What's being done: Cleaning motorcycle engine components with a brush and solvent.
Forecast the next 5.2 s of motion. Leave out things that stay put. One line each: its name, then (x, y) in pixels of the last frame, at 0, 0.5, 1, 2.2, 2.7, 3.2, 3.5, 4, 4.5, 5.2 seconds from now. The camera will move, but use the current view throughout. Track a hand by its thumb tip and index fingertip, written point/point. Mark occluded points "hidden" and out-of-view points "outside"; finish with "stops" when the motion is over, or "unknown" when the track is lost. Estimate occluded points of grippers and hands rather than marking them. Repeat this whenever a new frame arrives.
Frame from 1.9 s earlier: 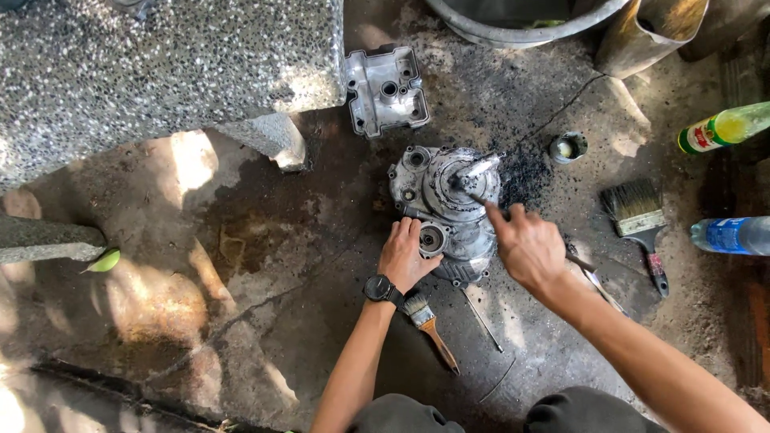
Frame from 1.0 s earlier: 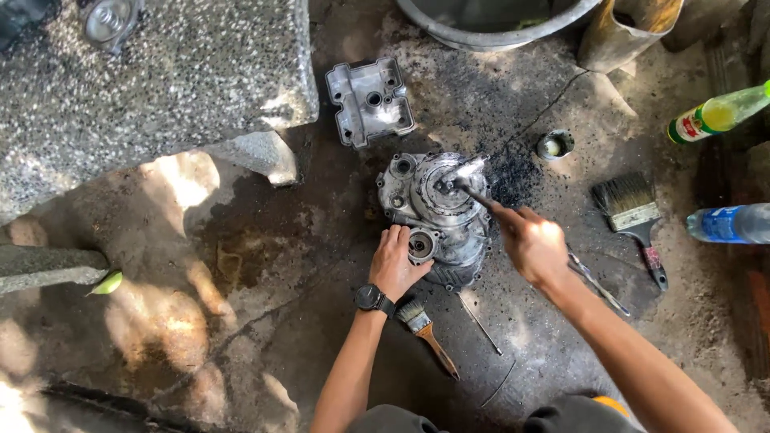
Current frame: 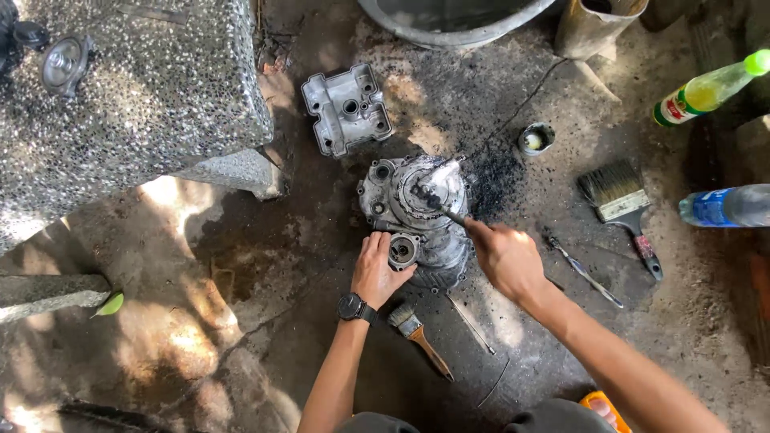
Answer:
small long-handled scrubbing brush: (479, 233) (480, 221) (474, 235) (495, 211) (504, 211) (486, 214) (507, 231) (489, 228) (482, 205) (480, 230)
right hand: (474, 231)/(467, 218) (475, 223)/(469, 214) (475, 228)/(469, 219) (486, 212)/(482, 203) (498, 213)/(495, 202) (479, 214)/(476, 209) (504, 233)/(500, 219) (485, 220)/(477, 209) (483, 205)/(474, 197) (479, 220)/(469, 213)

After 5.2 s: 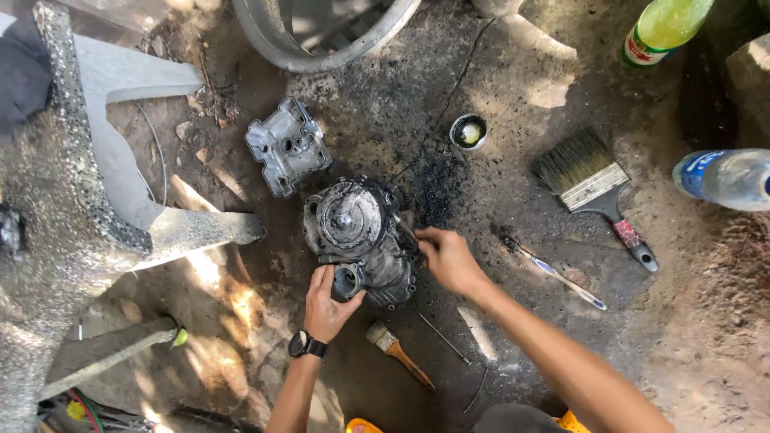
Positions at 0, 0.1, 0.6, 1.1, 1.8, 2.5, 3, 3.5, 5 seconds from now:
small long-handled scrubbing brush: (425, 245) (420, 227) (418, 240) (416, 232) (404, 230) (404, 230) (418, 236) (403, 237) (407, 267)
large metal engine crankcase cover: (361, 239) (364, 240) (359, 240) (350, 247) (340, 251) (339, 251) (345, 254) (342, 248) (346, 241)
left hand: (361, 289)/(335, 263) (361, 290)/(334, 263) (359, 291)/(333, 264) (355, 297)/(328, 269) (347, 300)/(324, 278) (345, 300)/(323, 280) (347, 300)/(325, 278) (348, 296)/(323, 272) (349, 289)/(325, 267)
right hand: (420, 236)/(413, 227) (418, 227)/(411, 220) (418, 244)/(410, 214) (417, 235)/(402, 213) (408, 238)/(391, 215) (405, 240)/(392, 218) (411, 239)/(410, 223) (404, 230)/(389, 213) (403, 267)/(399, 253)

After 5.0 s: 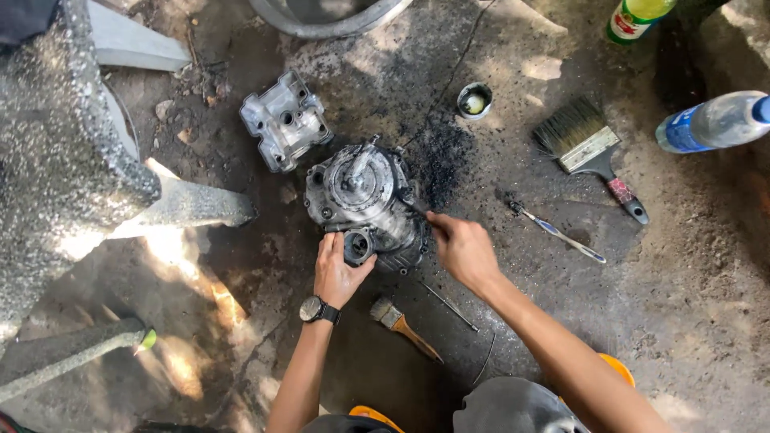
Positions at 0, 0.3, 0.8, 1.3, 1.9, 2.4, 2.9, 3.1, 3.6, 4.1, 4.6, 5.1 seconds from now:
small long-handled scrubbing brush: (439, 225) (424, 235) (430, 229) (451, 209) (454, 195) (452, 186) (471, 200) (459, 199) (472, 220) (470, 203) (480, 212) (458, 243)
left hand: (371, 257)/(344, 235) (372, 258)/(346, 239) (373, 258)/(345, 236) (375, 258)/(348, 235) (378, 254)/(348, 230) (378, 256)/(348, 231) (378, 254)/(348, 230) (379, 254)/(350, 229) (379, 252)/(352, 228) (382, 250)/(354, 227) (382, 249)/(353, 227) (388, 254)/(359, 234)
right hand: (436, 225)/(429, 213) (423, 232)/(412, 217) (432, 229)/(424, 213) (442, 207)/(436, 196) (450, 198)/(436, 180) (451, 196)/(436, 174) (461, 202)/(452, 189) (453, 201)/(448, 190) (461, 220)/(453, 210) (467, 210)/(453, 203) (471, 224)/(458, 216) (450, 239)/(440, 224)

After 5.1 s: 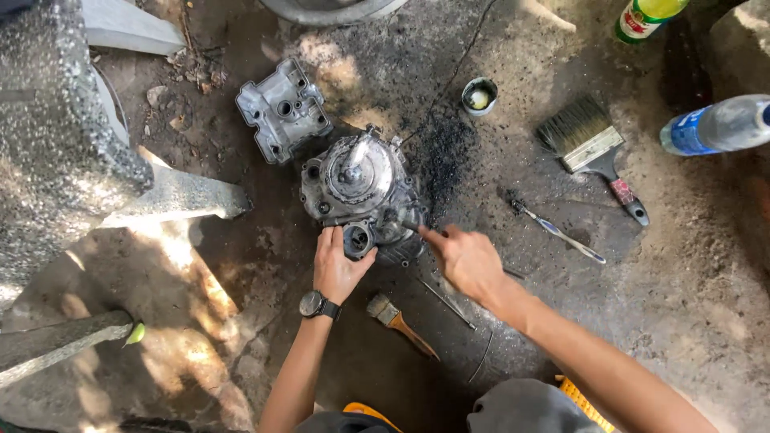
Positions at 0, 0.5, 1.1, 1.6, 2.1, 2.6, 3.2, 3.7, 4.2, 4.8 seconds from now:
small long-handled scrubbing brush: (443, 241) (452, 255) (450, 225) (456, 235) (470, 253) (475, 182) (476, 169) (483, 174) (473, 160) (468, 158)
large metal engine crankcase cover: (365, 196) (358, 199) (357, 198) (359, 200) (373, 211) (374, 222) (380, 210) (382, 210) (385, 206) (388, 205)
left hand: (371, 250)/(342, 228) (371, 249)/(342, 233) (370, 250)/(341, 234) (371, 250)/(342, 234) (353, 261)/(336, 233) (334, 258)/(331, 227) (336, 255)/(334, 213) (342, 253)/(339, 212) stops
right hand: (435, 236)/(425, 220) (444, 257)/(437, 240) (447, 234)/(437, 222) (449, 239)/(443, 226) (466, 260)/(458, 242) (468, 189)/(459, 180) (462, 174)/(452, 171) (471, 174)/(459, 168) (459, 159)/(448, 154) (449, 159)/(442, 154)

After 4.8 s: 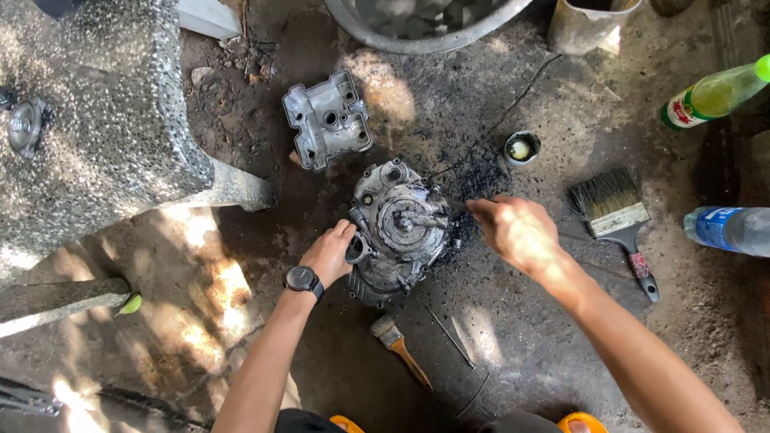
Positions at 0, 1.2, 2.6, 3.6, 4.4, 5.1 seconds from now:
small long-handled scrubbing brush: (491, 213) (449, 190) (463, 203) (449, 202) (477, 208) (472, 200)
right hand: (473, 210)/(466, 202) (439, 195)/(431, 189) (458, 214)/(431, 205) (443, 210)/(411, 206) (469, 213)/(439, 200) (466, 211)/(445, 196)

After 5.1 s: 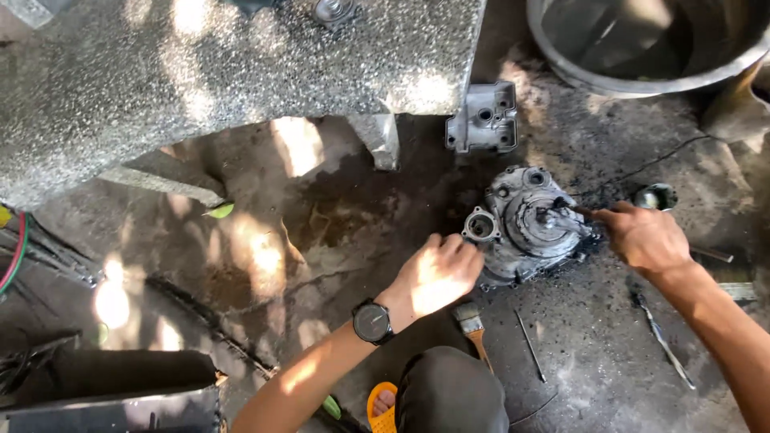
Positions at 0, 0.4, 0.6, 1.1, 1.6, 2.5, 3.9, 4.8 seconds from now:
small long-handled scrubbing brush: (626, 225) (619, 242) (626, 234) (659, 247) (633, 242) (627, 216) (603, 259) (591, 255)
large metal engine crankcase cover: (526, 226) (526, 226) (526, 226) (518, 230) (520, 232) (517, 233) (508, 231) (517, 229)
left hand: (458, 269)/(460, 262) (400, 340)/(399, 325) (405, 307)/(399, 286) (479, 253)/(472, 205) (478, 249)/(473, 207) (474, 248)/(469, 205) (458, 247)/(462, 202) (467, 247)/(468, 201)
right hand: (617, 233)/(593, 214) (612, 246)/(588, 229) (621, 242)/(601, 222) (641, 243)/(634, 226) (621, 240)/(604, 231) (604, 210)/(600, 215) (591, 251)/(588, 237) (586, 251)/(579, 238)

